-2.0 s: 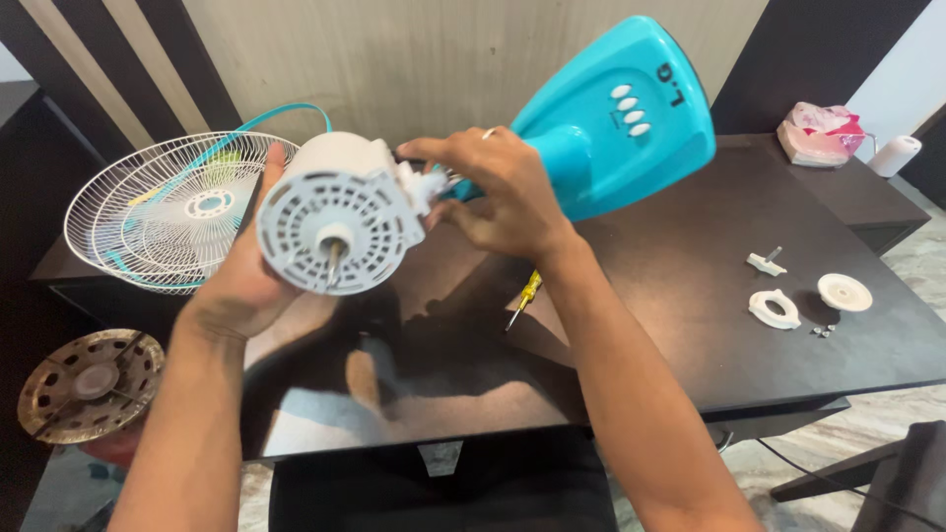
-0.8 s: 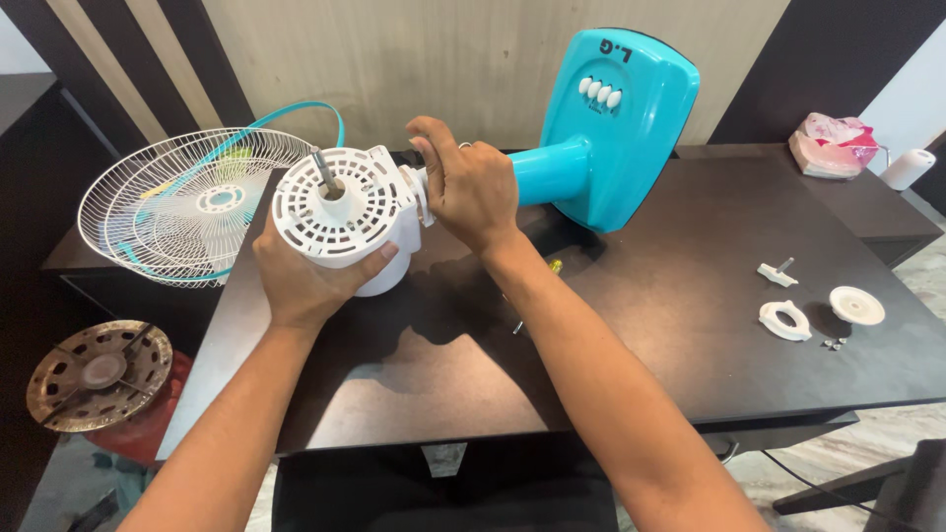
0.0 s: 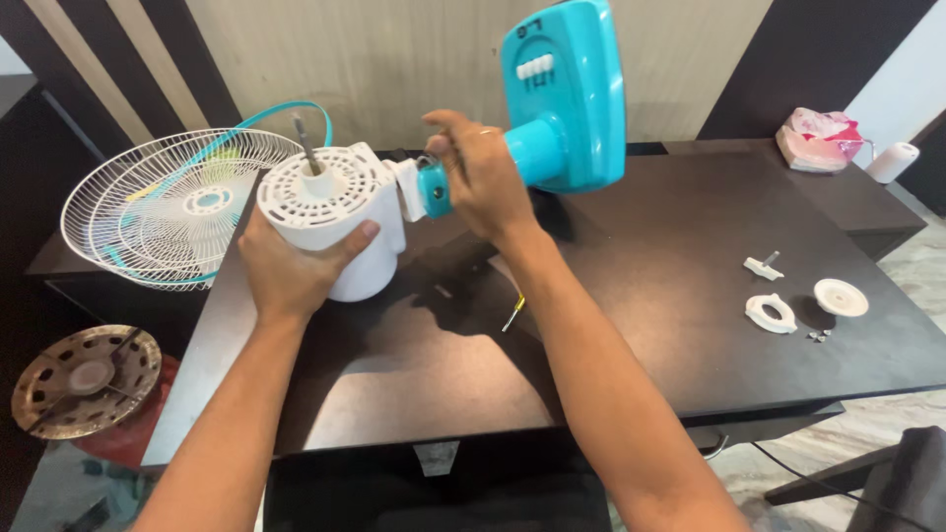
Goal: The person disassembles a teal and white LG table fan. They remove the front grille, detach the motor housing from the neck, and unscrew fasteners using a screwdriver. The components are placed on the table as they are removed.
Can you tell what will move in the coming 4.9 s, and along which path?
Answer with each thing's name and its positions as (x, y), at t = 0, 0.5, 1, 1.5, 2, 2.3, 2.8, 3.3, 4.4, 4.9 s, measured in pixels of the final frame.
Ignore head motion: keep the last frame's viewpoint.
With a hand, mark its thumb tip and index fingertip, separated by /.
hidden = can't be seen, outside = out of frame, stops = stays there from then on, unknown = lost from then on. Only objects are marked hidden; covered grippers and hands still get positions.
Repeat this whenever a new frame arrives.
teal and white table fan body: (495, 163) (476, 172) stops
yellow-handled screwdriver: (517, 307) (517, 307) (527, 277) (511, 208) (499, 213) (495, 209) (496, 206) (488, 201) (476, 196) (463, 204)
left hand: (376, 226)/(311, 182) (368, 232)/(291, 182) (355, 242)/(262, 176) (361, 166)/(304, 139) (439, 187)/(425, 174) (433, 184)/(428, 168) stops
right hand: (433, 140)/(429, 121) (513, 230)/(523, 224) (516, 285)/(511, 272) (495, 210)/(499, 204) (494, 217)/(494, 204) (480, 212)/(485, 197) (478, 206)/(479, 196) (491, 199)/(489, 189) (485, 198)/(490, 158) (476, 201)/(471, 180)

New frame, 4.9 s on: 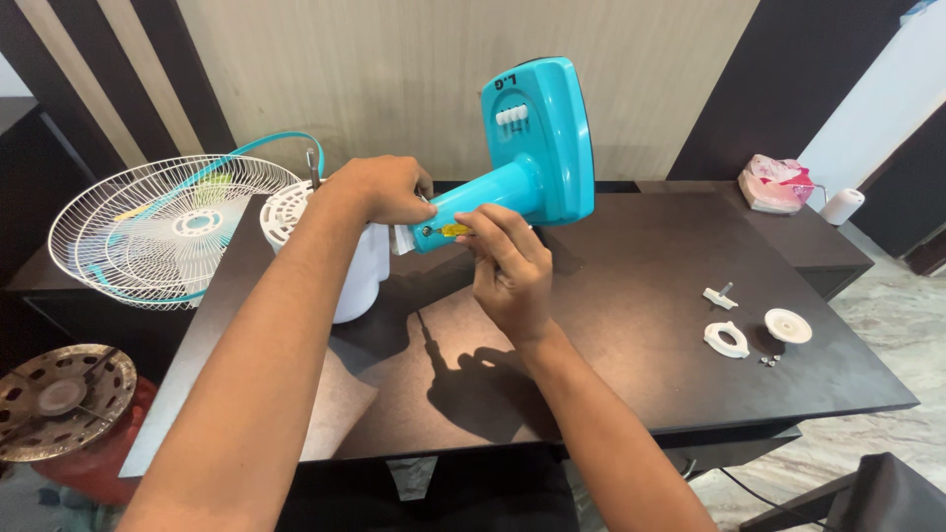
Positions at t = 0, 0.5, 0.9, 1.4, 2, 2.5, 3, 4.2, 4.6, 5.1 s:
right hand: (464, 230)/(461, 211) (462, 237)/(457, 215) (457, 233)/(464, 208) (464, 227)/(477, 201) (469, 224)/(481, 195) (475, 220)/(485, 198) (472, 223)/(484, 204) (480, 222)/(492, 210) (486, 218)/(491, 204) (475, 222)/(490, 201)

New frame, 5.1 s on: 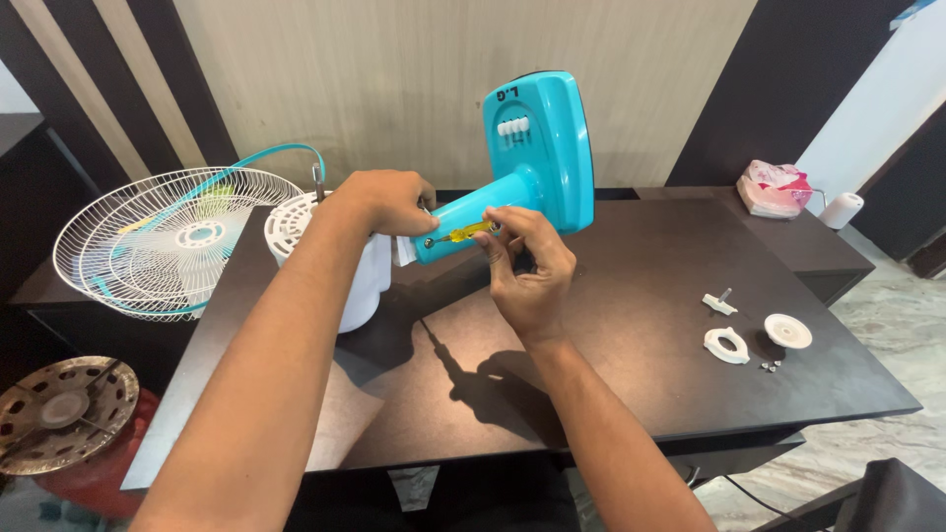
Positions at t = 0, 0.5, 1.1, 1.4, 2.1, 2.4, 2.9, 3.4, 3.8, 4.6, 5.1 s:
yellow-handled screwdriver: (464, 233) (464, 236) (464, 233) (463, 231) (462, 234) (465, 232) (465, 234) (463, 235) (463, 237) (466, 232) (508, 226)
left hand: (427, 228)/(425, 209) (439, 240)/(423, 211) (439, 236)/(417, 192) (437, 235)/(414, 187) (439, 237)/(416, 189) (438, 238)/(417, 192) (438, 239)/(417, 196) (438, 240)/(417, 198) (439, 240)/(418, 199) (439, 239)/(421, 211) (442, 239)/(424, 210)

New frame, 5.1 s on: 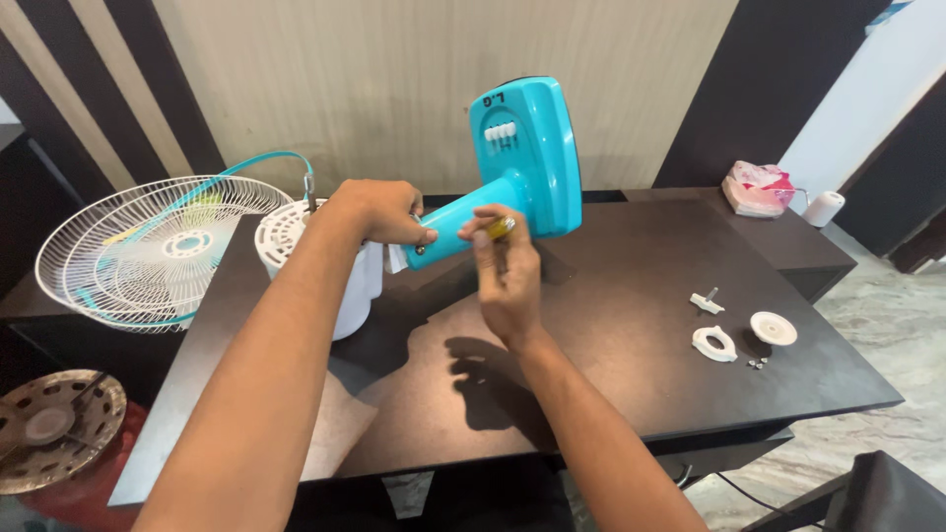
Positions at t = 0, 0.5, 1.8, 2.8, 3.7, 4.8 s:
yellow-handled screwdriver: (497, 229) (445, 268) (421, 281) (429, 281) (435, 279) (436, 273)
right hand: (471, 233)/(471, 214) (420, 269)/(424, 236) (428, 258)/(434, 232) (429, 262)/(425, 234) (429, 263)/(427, 236) (428, 258)/(434, 232)

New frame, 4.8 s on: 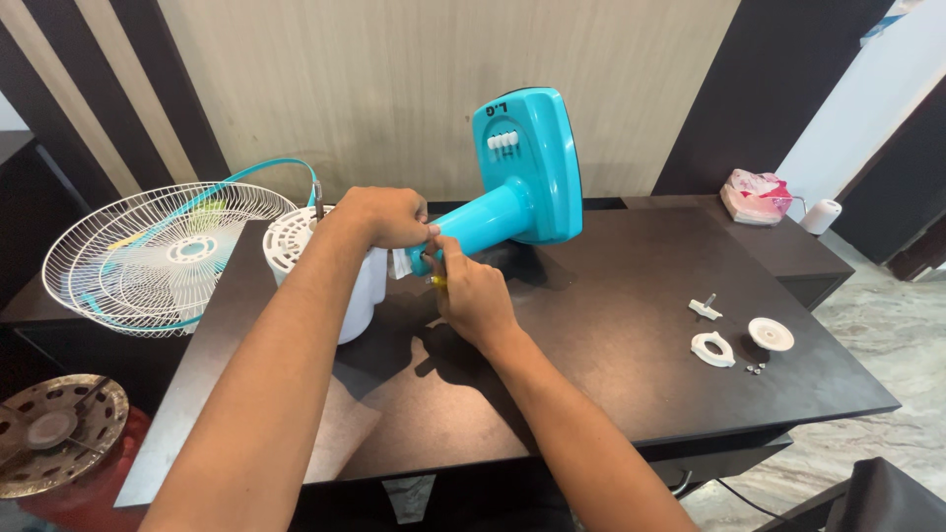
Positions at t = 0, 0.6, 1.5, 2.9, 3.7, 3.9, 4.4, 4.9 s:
yellow-handled screwdriver: (439, 281) (431, 290) (437, 292) (426, 291) (428, 294) (428, 289) (422, 286) (419, 288)

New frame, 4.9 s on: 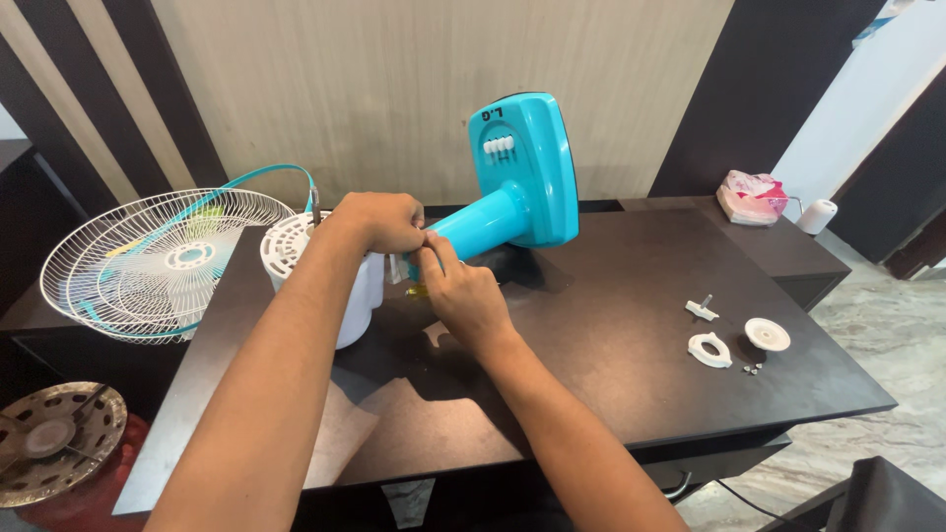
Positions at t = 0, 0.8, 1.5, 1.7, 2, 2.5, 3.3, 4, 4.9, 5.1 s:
yellow-handled screwdriver: (417, 291) (418, 283) (442, 284) (490, 264) (476, 305) (441, 311) (441, 308) (498, 324) (528, 331) (531, 328)
long metal pivot bolt: hidden hidden (428, 259) (456, 250) (469, 280) (470, 270) hidden hidden (489, 316) (495, 300)
left hand: (425, 244)/(412, 234) (434, 238)/(413, 232) (436, 239)/(414, 234) (435, 239)/(415, 232) (435, 264)/(410, 228) (422, 272)/(405, 244) (430, 266)/(405, 228) (488, 296)/(497, 277) (472, 304)/(487, 293) (474, 300)/(476, 274)
right hand: (432, 270)/(429, 248) (428, 271)/(436, 250) (426, 281)/(435, 259) (467, 249)/(463, 245) (469, 268)/(462, 277) (437, 285)/(425, 263) (442, 283)/(423, 267) (499, 290)/(498, 291) (493, 304)/(481, 308) (498, 297)/(490, 285)

